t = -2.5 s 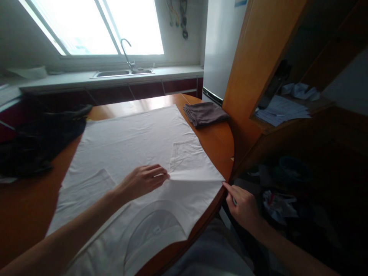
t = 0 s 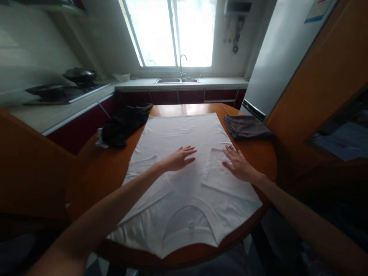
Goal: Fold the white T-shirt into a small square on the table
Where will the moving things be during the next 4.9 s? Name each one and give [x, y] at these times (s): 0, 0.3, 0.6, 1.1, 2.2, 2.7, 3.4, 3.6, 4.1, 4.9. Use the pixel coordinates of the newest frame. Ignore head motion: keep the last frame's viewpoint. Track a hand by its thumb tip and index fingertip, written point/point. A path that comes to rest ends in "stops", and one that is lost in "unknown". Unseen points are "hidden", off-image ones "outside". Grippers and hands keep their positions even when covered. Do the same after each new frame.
white T-shirt: [186, 164] [186, 159] [186, 160] [182, 162] [187, 167] [186, 167] [185, 166] [185, 165] [186, 163] [186, 146]
left hand: [196, 159]/[197, 151] [164, 174]/[166, 163] [164, 177]/[166, 164] [173, 221]/[183, 199] [159, 261]/[171, 243] [145, 242]/[159, 233] [108, 235]/[119, 229] [105, 234]/[115, 229] [110, 195]/[111, 190] [128, 153]/[126, 152]
right hand: [223, 161]/[222, 149] [207, 179]/[206, 162] [203, 212]/[197, 183] [206, 242]/[196, 205] [220, 249]/[203, 226] [223, 246]/[206, 227] [252, 211]/[243, 213] [256, 205]/[249, 205] [248, 170]/[245, 170] [230, 140]/[230, 141]

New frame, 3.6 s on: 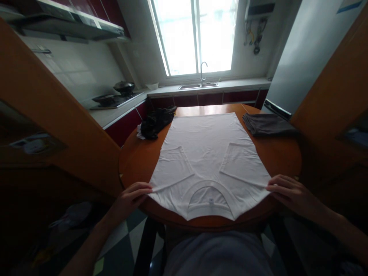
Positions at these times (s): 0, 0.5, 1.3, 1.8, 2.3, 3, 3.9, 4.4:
white T-shirt: [206, 151] [206, 149] [206, 138] [206, 135] [205, 135] [204, 132] [204, 138] [205, 135]
left hand: [147, 195]/[153, 193] [150, 167]/[149, 167] [161, 140]/[158, 141] [168, 137]/[166, 139] [169, 136]/[167, 137] [171, 145]/[171, 145] [193, 133]/[190, 133] [207, 139]/[209, 133]
right hand: [273, 192]/[266, 192] [265, 158]/[263, 159] [248, 134]/[248, 135] [241, 132]/[241, 133] [239, 131]/[240, 133] [240, 137]/[235, 137] [216, 131]/[218, 133] [210, 135]/[209, 130]

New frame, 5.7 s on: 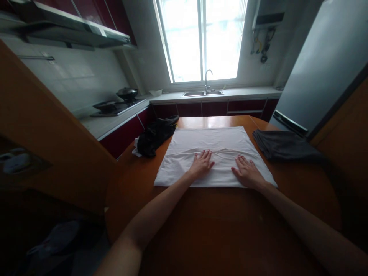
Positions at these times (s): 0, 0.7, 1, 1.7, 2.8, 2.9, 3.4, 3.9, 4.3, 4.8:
white T-shirt: [214, 156] [212, 156] [211, 156] [211, 156] [210, 169] [211, 178] [209, 197] [211, 194] [213, 195] [212, 197]
left hand: [214, 162]/[212, 153] [183, 164]/[180, 156] [189, 168]/[189, 159] [162, 180]/[166, 169] [145, 207]/[155, 199] [140, 221]/[151, 211] [130, 272]/[143, 245] [186, 220]/[185, 198] [191, 222]/[189, 199] [220, 258]/[219, 223]
right hand: [233, 168]/[235, 159] [240, 161]/[245, 153] [231, 165]/[232, 157] [265, 168]/[258, 162] [285, 204]/[271, 197] [292, 216]/[276, 208] [312, 252]/[294, 238] [242, 218]/[237, 197] [247, 217]/[242, 194] [225, 250]/[217, 221]

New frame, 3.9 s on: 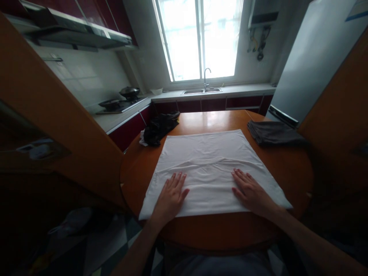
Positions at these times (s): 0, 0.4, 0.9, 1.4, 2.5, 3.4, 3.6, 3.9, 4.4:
white T-shirt: [208, 170] [210, 170] [209, 170] [210, 170] [209, 170] [210, 183] [210, 176] [208, 166] [206, 159]
left hand: [188, 189]/[187, 174] [192, 189]/[190, 174] [215, 212]/[215, 188] [199, 214]/[205, 194] [142, 219]/[153, 206] [122, 225]/[129, 225] [122, 201]/[125, 203] [134, 164]/[134, 161] [165, 150]/[162, 153]
right hand: [234, 187]/[230, 172] [237, 185]/[234, 169] [219, 208]/[213, 187] [228, 219]/[218, 197] [287, 205]/[272, 197] [313, 208]/[304, 206] [308, 183]/[298, 182] [275, 143]/[273, 144] [241, 141]/[246, 144]

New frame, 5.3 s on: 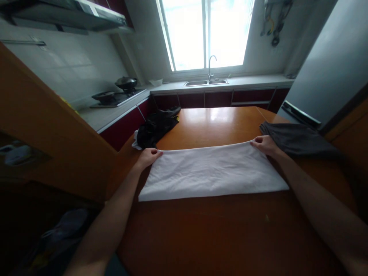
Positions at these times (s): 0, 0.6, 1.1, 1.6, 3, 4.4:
left hand: [164, 153]/[161, 156] [163, 153]/[160, 155] [206, 153]/[206, 146] [209, 154]/[208, 148] [170, 157]/[167, 149] [172, 168]/[169, 156]
right hand: [251, 143]/[253, 146] [251, 143]/[253, 145] [216, 148]/[214, 141] [212, 154]/[213, 146] [230, 154]/[232, 146] [244, 166]/[247, 153]

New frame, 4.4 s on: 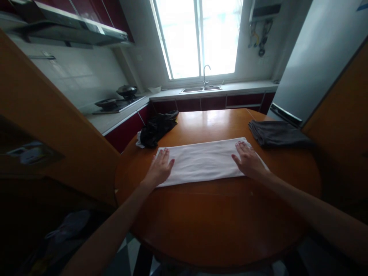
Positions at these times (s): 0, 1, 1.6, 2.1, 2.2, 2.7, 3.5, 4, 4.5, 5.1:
left hand: [172, 160]/[169, 150] [209, 157]/[207, 149] [193, 151]/[190, 145] [200, 153]/[197, 146] [201, 154]/[198, 148] [203, 155]/[200, 148] [202, 154]/[200, 148] [202, 155]/[200, 148] [206, 152]/[203, 145] [205, 154]/[203, 147]
right hand: [234, 156]/[236, 145] [229, 146]/[232, 140] [221, 148]/[223, 142] [221, 150]/[223, 144] [221, 150]/[223, 144] [219, 150]/[219, 143] [229, 145]/[234, 140] [232, 143]/[237, 137] [218, 150]/[221, 143] [218, 151]/[221, 144]

